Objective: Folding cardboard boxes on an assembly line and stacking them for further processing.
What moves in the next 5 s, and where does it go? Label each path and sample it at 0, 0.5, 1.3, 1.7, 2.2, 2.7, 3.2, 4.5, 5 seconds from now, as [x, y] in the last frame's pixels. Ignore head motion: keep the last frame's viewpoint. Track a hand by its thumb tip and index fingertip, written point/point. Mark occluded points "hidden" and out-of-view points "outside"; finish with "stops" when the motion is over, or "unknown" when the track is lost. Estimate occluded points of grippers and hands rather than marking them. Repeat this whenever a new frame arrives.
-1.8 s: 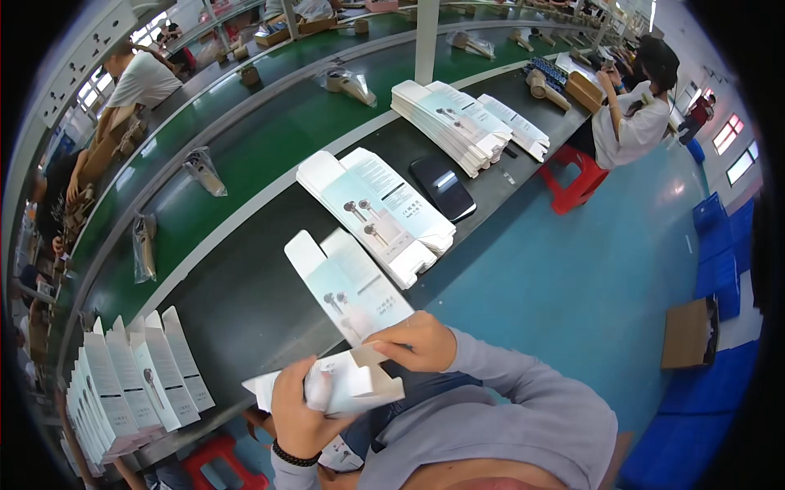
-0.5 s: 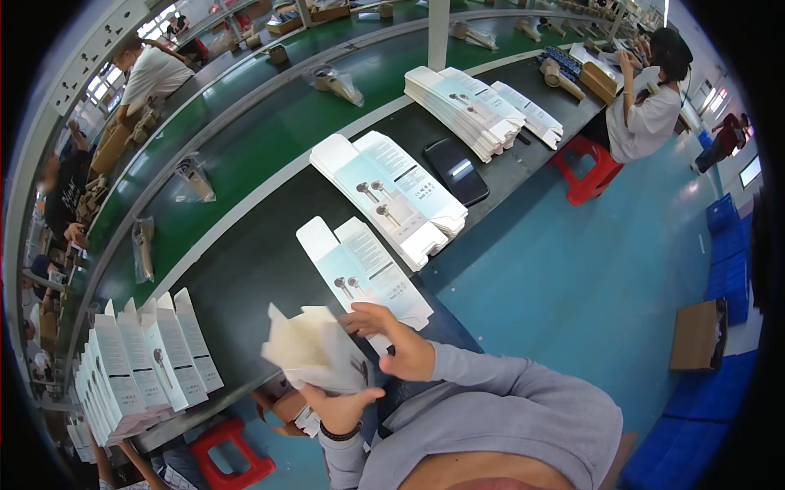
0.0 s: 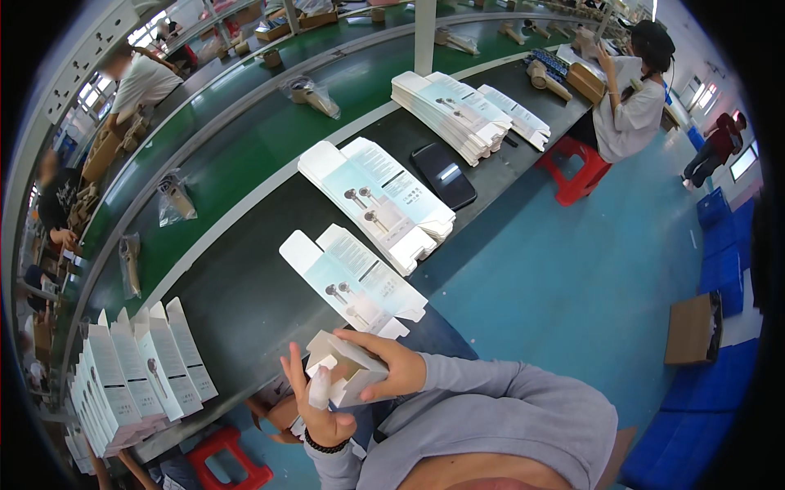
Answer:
white and teal product box: [343, 370] [336, 386] [341, 397] [336, 385] [209, 380] [138, 373] stops
white and teal product box: [356, 284] [356, 284] [356, 284] [356, 284] [332, 293] [343, 283] [306, 379] [317, 355] [323, 370]
left hand: [358, 420]/[318, 365] [339, 401]/[292, 383] [385, 402]/[350, 372] [365, 407]/[303, 377] [204, 450]/[154, 447] [166, 407]/[144, 431] [348, 397]/[346, 362] [363, 410]/[313, 340] [353, 393]/[319, 344]
right hand: [364, 401]/[337, 330] [360, 395]/[337, 351] [348, 391]/[344, 374] [365, 395]/[329, 344] [378, 369]/[340, 318] [403, 334]/[366, 322] [382, 348]/[376, 355] [361, 340]/[351, 299] [369, 362]/[355, 308]

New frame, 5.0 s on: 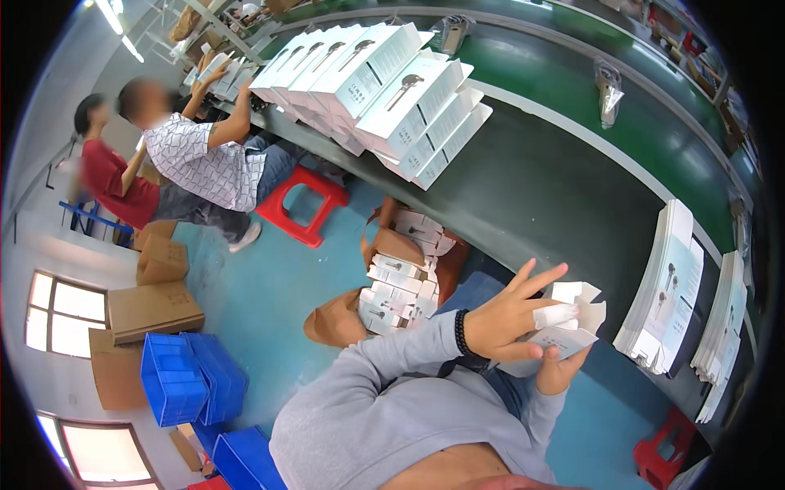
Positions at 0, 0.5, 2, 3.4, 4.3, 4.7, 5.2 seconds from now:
white and teal product box: [558, 325] [550, 318] [528, 312] [386, 78] stops
white and teal product box: [670, 292] [670, 292] [670, 292] [539, 285] [566, 313] [571, 302] [551, 318]
left hand: [541, 361]/[572, 307] [552, 332]/[570, 296] [521, 364]/[555, 275] [530, 330]/[584, 331] [534, 332]/[560, 273] [541, 357]/[550, 266] [547, 348]/[571, 302]
right hand: [552, 352]/[583, 313] [573, 344]/[578, 307] [505, 341]/[549, 293] [617, 348]/[605, 328] [565, 338]/[579, 311] [585, 344]/[603, 301] [550, 349]/[586, 305]

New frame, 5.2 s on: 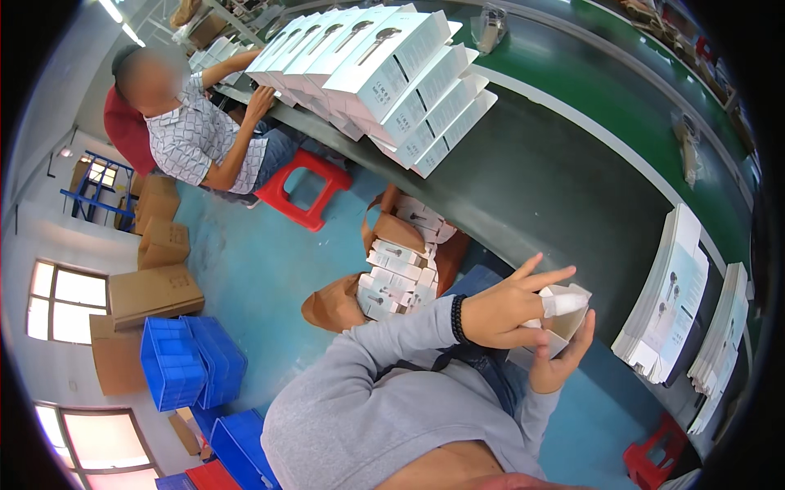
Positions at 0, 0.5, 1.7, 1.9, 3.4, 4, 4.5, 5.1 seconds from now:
white and teal product box: [552, 318] [549, 317] [524, 253] [504, 161] [479, 153] stops
white and teal product box: [671, 296] [671, 296] [671, 296] [671, 296] [549, 323] [549, 306] [566, 320] [547, 326]
left hand: [545, 352]/[573, 306] [543, 324]/[561, 291] [456, 288]/[437, 168] [460, 207]/[413, 134] [521, 336]/[560, 296] [510, 386]/[568, 286] [545, 365]/[578, 297] [547, 328]/[568, 300]
right hand: [548, 353]/[589, 309] [564, 335]/[575, 310] [561, 340]/[616, 303] [609, 335]/[642, 320] [587, 353]/[592, 313] [559, 342]/[580, 298] [552, 353]/[590, 302] [568, 353]/[582, 319]

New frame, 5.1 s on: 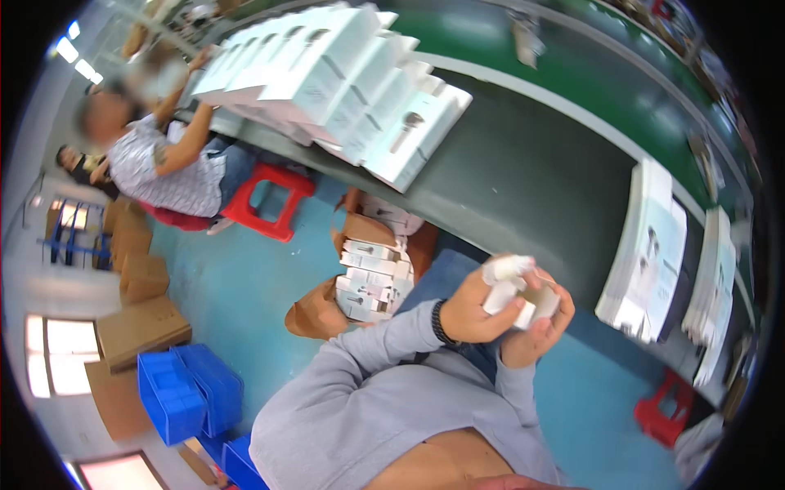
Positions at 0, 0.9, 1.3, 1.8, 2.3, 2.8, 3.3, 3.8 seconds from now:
white and teal product box: [521, 298] [515, 299] [483, 258] [394, 115] stops
white and teal product box: [650, 255] [650, 255] [650, 255] [650, 260] [528, 265] [531, 273] [539, 290] [544, 279]
left hand: [519, 301]/[534, 269] [506, 364]/[524, 284] [441, 297]/[438, 204] [381, 166]/[348, 145] [498, 310]/[543, 307] [515, 302]/[521, 226] [506, 337]/[548, 264] [520, 339]/[536, 253]
right hand: [546, 322]/[556, 285] [504, 304]/[521, 278] [500, 321]/[544, 269] [606, 333]/[627, 305] [612, 337]/[605, 319] [578, 334]/[566, 285] [555, 307]/[547, 278] [554, 320]/[569, 268]

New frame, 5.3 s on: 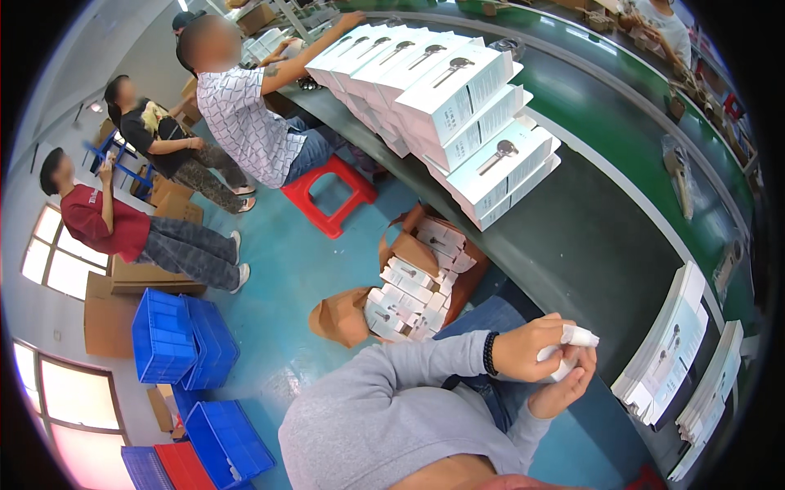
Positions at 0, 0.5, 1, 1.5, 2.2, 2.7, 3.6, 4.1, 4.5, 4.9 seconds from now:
white and teal product box: [564, 355] [549, 349] [552, 346] [555, 186] [497, 141] stops
white and teal product box: [669, 347] [669, 347] [669, 347] [669, 347] [682, 360] [545, 334] [538, 355] [573, 357] [568, 346] [565, 354]
left hand: [557, 355]/[589, 341] [525, 405]/[581, 335] [525, 402]/[566, 301] [485, 239]/[415, 149] [518, 261]/[474, 205] [516, 382]/[584, 365] [501, 394]/[572, 365] [544, 365]/[574, 322] [560, 340]/[562, 297] [553, 361]/[577, 295]
right hand: [586, 372]/[589, 351] [543, 347]/[559, 336] [523, 371]/[571, 326] [599, 386]/[650, 369] [650, 434]/[660, 425] [603, 377]/[603, 368] [570, 396]/[596, 361] [603, 396]/[622, 357] [576, 363]/[591, 350] [590, 366]/[593, 338]

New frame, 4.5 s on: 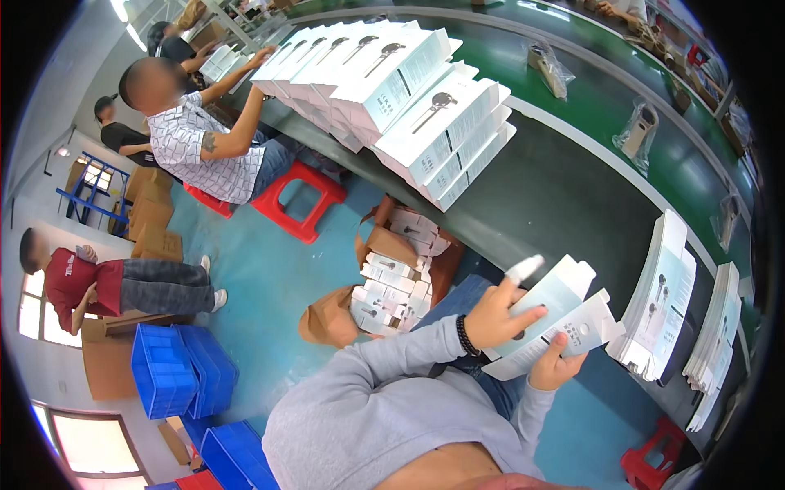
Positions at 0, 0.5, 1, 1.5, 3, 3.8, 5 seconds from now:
white and teal product box: [552, 321] [548, 330] [550, 312] [542, 321] [503, 304] [414, 81] [411, 76]
white and teal product box: [660, 298] [660, 298] [660, 298] [660, 298] [660, 298] [663, 293] [553, 306]
left hand: [541, 316]/[537, 272] [533, 341]/[552, 268] [536, 367]/[555, 285] [540, 349]/[563, 314] [499, 363]/[473, 231] [408, 120]/[332, 93] [536, 313]/[539, 267]
right hand: [563, 337]/[577, 321] [578, 338]/[577, 309] [564, 352]/[592, 301] [557, 353]/[571, 307] [493, 345]/[528, 295] [620, 367]/[641, 336] [561, 334]/[572, 314]

